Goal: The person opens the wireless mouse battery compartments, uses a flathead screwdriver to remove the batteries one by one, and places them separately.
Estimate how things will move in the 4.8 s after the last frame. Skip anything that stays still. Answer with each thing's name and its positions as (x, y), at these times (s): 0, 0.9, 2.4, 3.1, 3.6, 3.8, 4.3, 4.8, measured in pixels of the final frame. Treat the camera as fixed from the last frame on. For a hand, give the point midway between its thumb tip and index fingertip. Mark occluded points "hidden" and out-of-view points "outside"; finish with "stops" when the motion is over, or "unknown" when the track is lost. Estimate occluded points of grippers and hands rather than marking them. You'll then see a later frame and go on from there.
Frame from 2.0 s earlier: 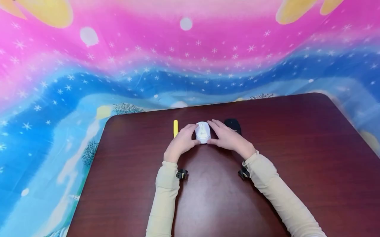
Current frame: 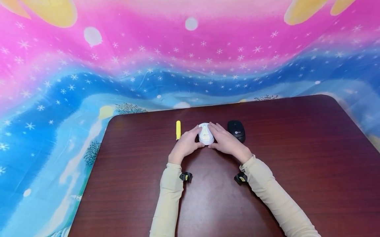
right hand: (211, 135) (208, 126) (209, 125) (209, 125) (208, 126) (209, 125) (209, 128) (211, 125)

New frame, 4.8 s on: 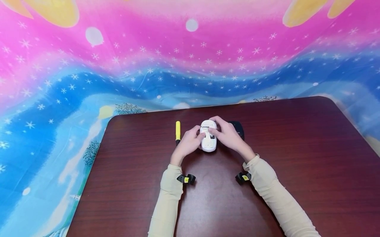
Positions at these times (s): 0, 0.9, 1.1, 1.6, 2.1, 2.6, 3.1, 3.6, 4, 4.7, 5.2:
white wireless mouse: (208, 138) (202, 136) (200, 134) (199, 133) (198, 131) (197, 128) (191, 124) (183, 122) (177, 121) (172, 121) (178, 124)
white battery cover: (208, 124) (219, 118) (216, 120) (211, 130) (210, 133) stops
yellow-handled flathead screwdriver: (178, 134) (178, 134) (178, 134) (178, 134) (178, 134) (178, 134) (178, 134) (178, 134) (171, 143) (180, 139) (197, 116)
black and gold battery: (212, 136) (206, 131) (203, 130) (202, 128) (202, 127) (199, 122) (193, 119) (185, 115) (178, 114) (174, 115) (179, 118)
left hand: (207, 132) (201, 129) (199, 127) (197, 126) (196, 124) (193, 121) (188, 118) (180, 115) (173, 115) (168, 115) (174, 118)
right hand: (211, 125) (221, 117) (220, 120) (211, 129) (211, 132) (214, 133) (204, 129) (185, 132) (177, 137) (185, 137) (202, 116)

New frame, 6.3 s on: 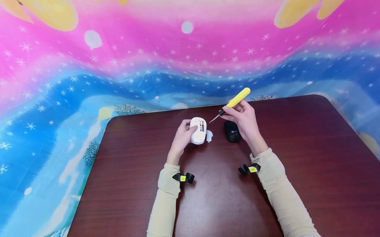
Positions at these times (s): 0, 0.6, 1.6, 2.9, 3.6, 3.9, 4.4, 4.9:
yellow-handled flathead screwdriver: (232, 103) (226, 107) (215, 108) (225, 106) (226, 106) (227, 105) (236, 102) (258, 110)
black and gold battery: (202, 126) (205, 128) (203, 128) (208, 131) (207, 131) (206, 130) stops
left hand: (198, 124) (201, 126) (200, 126) (206, 128) (204, 126) (203, 126) stops
right hand: (229, 104) (224, 109) (217, 113) (228, 108) (232, 104) (235, 103) (245, 105) (261, 111)

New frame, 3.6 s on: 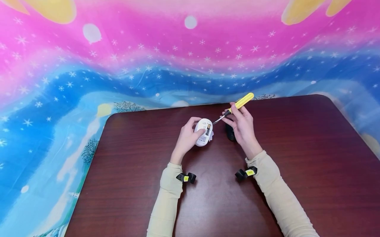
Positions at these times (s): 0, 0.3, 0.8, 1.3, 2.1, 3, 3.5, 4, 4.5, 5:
yellow-handled flathead screwdriver: (236, 107) (237, 106) (248, 103) (268, 111) (275, 126) (272, 130) stops
black and gold battery: (208, 130) (207, 129) (205, 128) (205, 128) (206, 129) (205, 127) (204, 125) (204, 123) (204, 123) (205, 126)
right hand: (234, 103) (237, 102) (247, 105) (264, 110) (272, 124) (263, 110) (230, 112) (208, 118) (205, 120) (207, 123)

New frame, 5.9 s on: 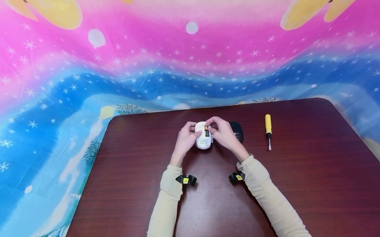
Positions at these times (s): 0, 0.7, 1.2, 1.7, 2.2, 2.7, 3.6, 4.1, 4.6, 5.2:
white wireless mouse: (203, 136) (202, 136) (201, 134) (202, 136) (201, 133) (199, 133) (192, 133) (190, 136) (189, 138) (189, 139)
black and gold battery: (207, 131) (206, 131) (204, 129) (205, 131) (205, 127) (203, 127) (211, 129) (210, 134) (209, 140) (209, 143)
left hand: (202, 128) (202, 128) (199, 127) (200, 128) (199, 126) (196, 125) (190, 126) (189, 130) stops
right hand: (210, 127) (209, 127) (208, 126) (209, 127) (208, 123) (205, 122) (211, 121) (211, 127) (208, 135) (208, 138)

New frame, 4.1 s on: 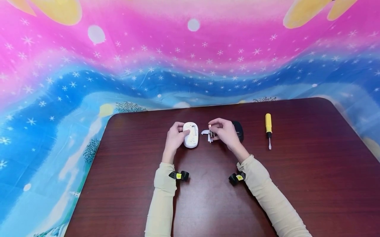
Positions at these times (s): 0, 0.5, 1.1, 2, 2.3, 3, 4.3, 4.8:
black and gold battery: (210, 133) (209, 139) (209, 142) (210, 144) (209, 145) (210, 145) (211, 147) hidden
left hand: (189, 128) (188, 130) (187, 131) (190, 130) (190, 131) (188, 129) (215, 126) (230, 133)
right hand: (211, 125) (208, 134) (208, 137) (209, 140) (209, 141) (210, 136) (241, 124) (246, 130)

